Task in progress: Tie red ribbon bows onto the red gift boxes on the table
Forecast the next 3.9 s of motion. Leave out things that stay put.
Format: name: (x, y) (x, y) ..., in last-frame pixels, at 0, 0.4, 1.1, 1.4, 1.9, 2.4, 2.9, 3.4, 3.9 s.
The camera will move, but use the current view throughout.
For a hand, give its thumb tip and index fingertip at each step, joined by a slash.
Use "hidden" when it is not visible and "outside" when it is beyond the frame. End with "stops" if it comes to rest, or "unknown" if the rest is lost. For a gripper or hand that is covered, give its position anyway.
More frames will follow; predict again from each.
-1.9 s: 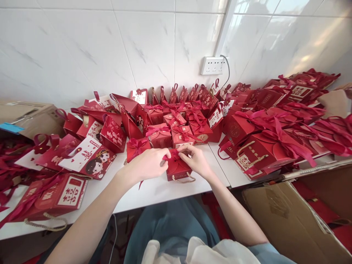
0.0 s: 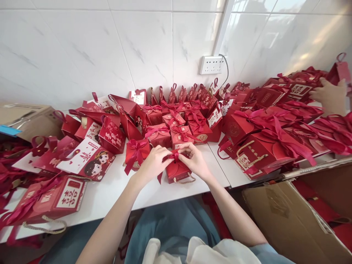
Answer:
left hand: (173, 157)/(173, 159) (177, 160)/(173, 165) (178, 155)/(178, 164) (179, 155)/(178, 164) (177, 154)/(175, 165) (174, 155)/(174, 163) (171, 162)/(169, 167) stops
right hand: (178, 155)/(180, 149) (179, 156)/(179, 153) (183, 159)/(182, 160) (183, 162)/(182, 162) (186, 162)/(182, 164) (189, 165)/(183, 166) (190, 166)/(186, 167) (193, 164)/(192, 166) (184, 163)/(190, 170)

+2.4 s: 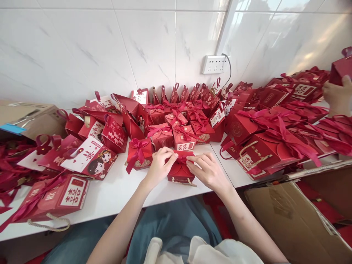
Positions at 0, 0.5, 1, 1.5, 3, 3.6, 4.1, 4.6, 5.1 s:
left hand: (176, 154)/(177, 162) (173, 161)/(172, 166) (173, 159)/(171, 166) (174, 160)/(171, 165) (180, 161)/(182, 162) (179, 161)/(186, 160) (171, 157)/(173, 156) (168, 163)/(160, 172) (167, 163)/(159, 172)
right hand: (192, 165)/(186, 166) (193, 165)/(188, 166) (196, 164)/(195, 166) (186, 163)/(193, 169) (187, 146)/(189, 151) (187, 155)/(196, 165) (190, 157)/(197, 167) (190, 160)/(196, 170) (192, 160)/(199, 170)

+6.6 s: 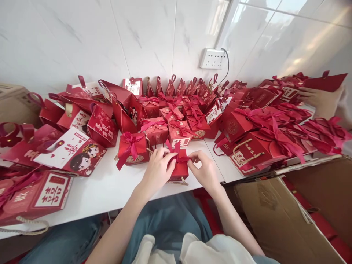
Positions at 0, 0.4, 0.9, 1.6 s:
left hand: (173, 159)/(177, 154) (173, 159)/(177, 153) (173, 159)/(177, 152) (162, 157)/(158, 163)
right hand: (190, 160)/(189, 161) (188, 159)/(192, 163) (189, 159)/(189, 155) (185, 155)/(193, 166)

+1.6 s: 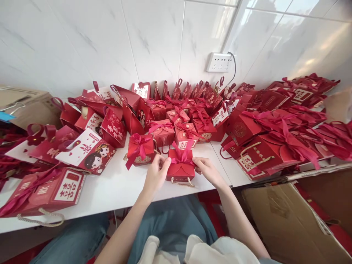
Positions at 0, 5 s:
small red gift box with ribbon bow and rope handle: (180, 165) (162, 165)
left hand: (169, 158)/(165, 163) (111, 168)/(110, 158)

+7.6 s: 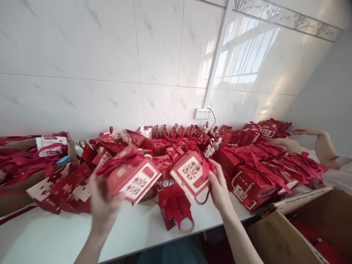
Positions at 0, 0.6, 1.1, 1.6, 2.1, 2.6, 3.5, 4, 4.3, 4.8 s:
wide red gift box with double-happiness label and rope handle: (129, 176) (182, 147) (182, 147) (182, 147) (182, 147) (182, 147) hidden hidden hidden hidden
small red gift box with bow and red loop handle: (192, 172) (199, 147) stops
red and white gift box with cartoon couple: (87, 194) (87, 194) (99, 192) (178, 207) (168, 136) (163, 141) stops
red floral gift box with gold characters: (70, 188) (70, 188) (70, 188) (70, 188) (78, 187) (122, 171) (182, 149) (190, 136) stops
red floral gift box with gold characters and loop handle: (120, 166) (120, 166) (120, 166) (120, 166) (120, 166) (120, 166) (120, 166) (114, 160) (97, 176) (173, 195)
left hand: (126, 183)/(105, 164) (177, 165)/(176, 150) (90, 201)/(86, 202) (103, 227)/(103, 202) (80, 191)/(56, 190) unknown
right hand: (206, 170)/(206, 160) (201, 165)/(204, 156) (203, 199)/(201, 197) (180, 212)/(177, 199) (170, 144)/(178, 134) (152, 174)/(154, 154) (184, 153)/(191, 152) (191, 173)/(191, 173) (202, 186)/(200, 187) (178, 206)/(184, 169)

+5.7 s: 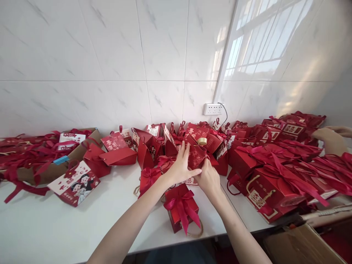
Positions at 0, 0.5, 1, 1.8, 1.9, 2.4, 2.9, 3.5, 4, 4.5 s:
red floral gift box with gold characters and loop handle: (195, 153) (189, 139) (186, 149) stops
left hand: (199, 167)/(189, 141) (193, 151)/(190, 138) (167, 205)/(163, 207) (177, 197)/(181, 195) (178, 198)/(182, 196) (181, 203)/(183, 204) (183, 203)/(183, 206) (170, 202)/(167, 203) (171, 199)/(164, 211) (172, 198)/(166, 209)
right hand: (193, 167)/(199, 163) (186, 158)/(193, 146) (200, 213)/(201, 224) (190, 222)/(178, 217) (188, 223)/(177, 221) (197, 199)/(200, 205) (193, 192)/(197, 203) (198, 217)/(205, 234) (190, 225)/(201, 251) (197, 229)/(205, 251)

